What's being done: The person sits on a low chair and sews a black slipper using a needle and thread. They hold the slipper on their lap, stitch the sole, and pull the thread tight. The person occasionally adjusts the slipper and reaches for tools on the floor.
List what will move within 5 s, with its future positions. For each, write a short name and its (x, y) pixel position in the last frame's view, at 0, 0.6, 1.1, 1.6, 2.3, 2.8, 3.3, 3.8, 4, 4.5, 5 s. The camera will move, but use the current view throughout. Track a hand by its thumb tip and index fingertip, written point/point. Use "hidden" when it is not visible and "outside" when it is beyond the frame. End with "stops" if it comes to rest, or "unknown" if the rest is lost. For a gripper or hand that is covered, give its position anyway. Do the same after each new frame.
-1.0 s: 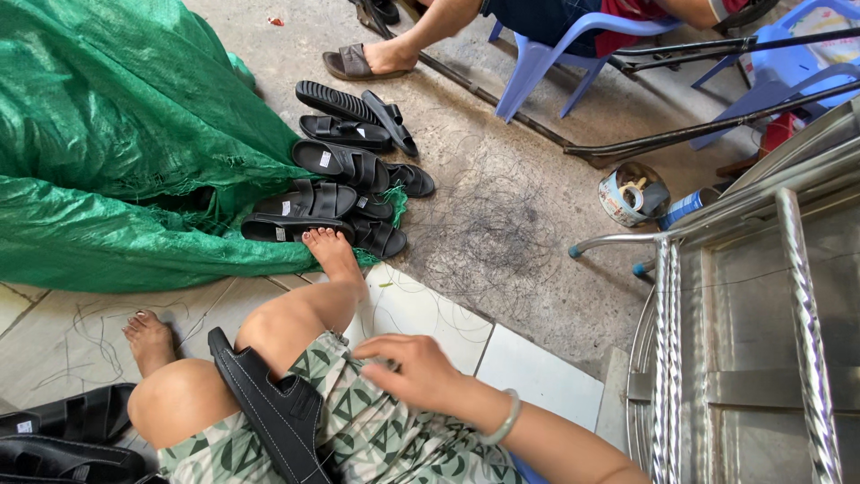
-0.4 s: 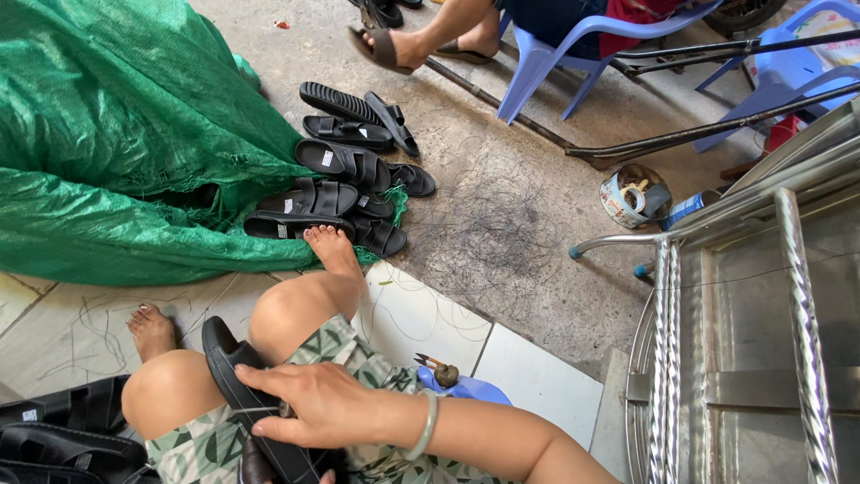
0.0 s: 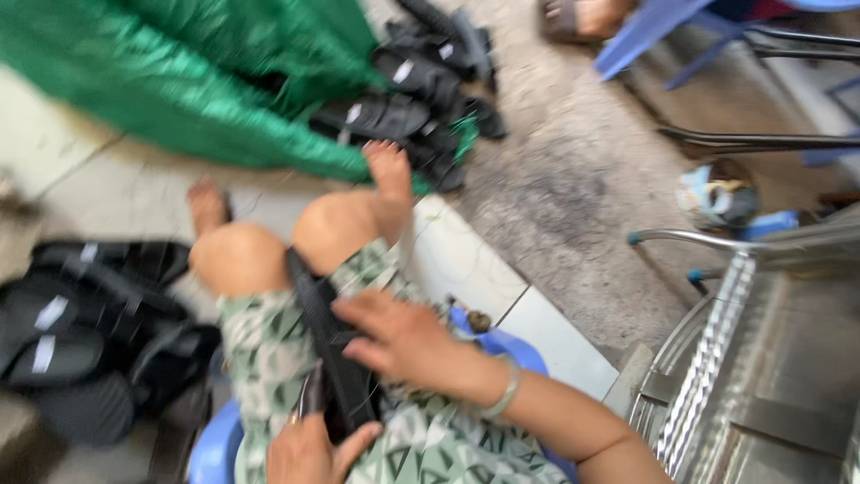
black slipper with white stitching: (336, 350) (310, 323) (316, 315) (321, 310) (298, 320) (324, 310) (318, 315) (360, 320) (355, 315) stops
sewing awl: hidden (368, 398) (367, 395) (365, 387) (355, 387) (393, 388) (378, 367) (539, 246) (594, 204) (516, 263) (430, 329)
left hand: (367, 428)/(315, 367) (347, 444)/(292, 345) (353, 440)/(299, 334) (361, 434)/(310, 328) (306, 440)/(306, 437) (360, 417)/(316, 396) (348, 455)/(295, 483) (342, 415)/(346, 353) (339, 418)/(333, 366) (216, 312)/(248, 293) (124, 342)/(160, 330)
right hand: (352, 346)/(341, 299) (385, 395)/(346, 383) (385, 393)/(348, 381) (371, 388)/(361, 376) (363, 394)/(332, 367) (416, 380)/(373, 351) (376, 372)/(382, 373) (418, 342)/(420, 336) (565, 209)/(572, 195) (396, 370)/(421, 375) (415, 348)/(409, 332)

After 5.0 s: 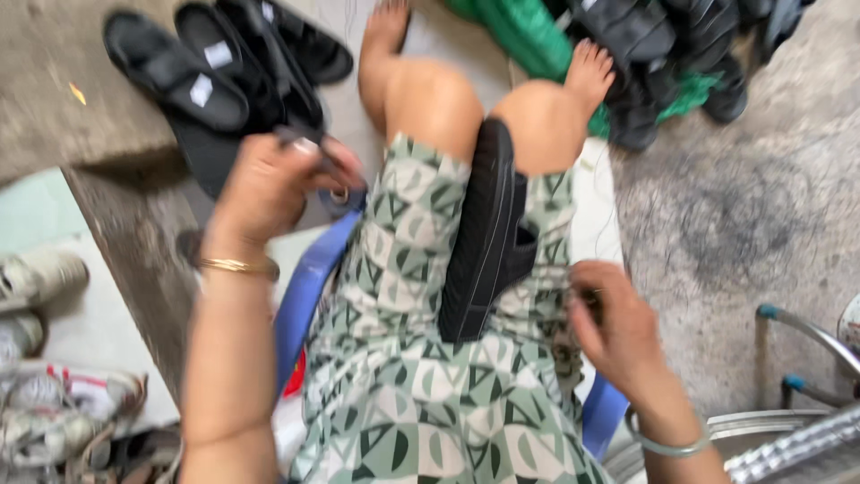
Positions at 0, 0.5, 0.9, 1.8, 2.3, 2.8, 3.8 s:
black slipper with white stitching: (486, 231) (504, 216) (505, 214) (499, 212) (506, 212) (499, 215) (477, 220)
sewing awl: (589, 298) (503, 323) (507, 324) (495, 303) (512, 314) (542, 304) hidden
left hand: (318, 142)/(345, 147) (457, 337)/(465, 231) (462, 337)/(473, 232) (440, 333)/(444, 325) (474, 327)/(440, 297) (459, 350)/(417, 341) (390, 346)/(368, 343)
right hand: (559, 306)/(564, 288) (521, 327)/(493, 299) (524, 328)/(494, 296) (492, 314)/(489, 276) (528, 323)/(505, 285) (524, 317)/(521, 309) unknown

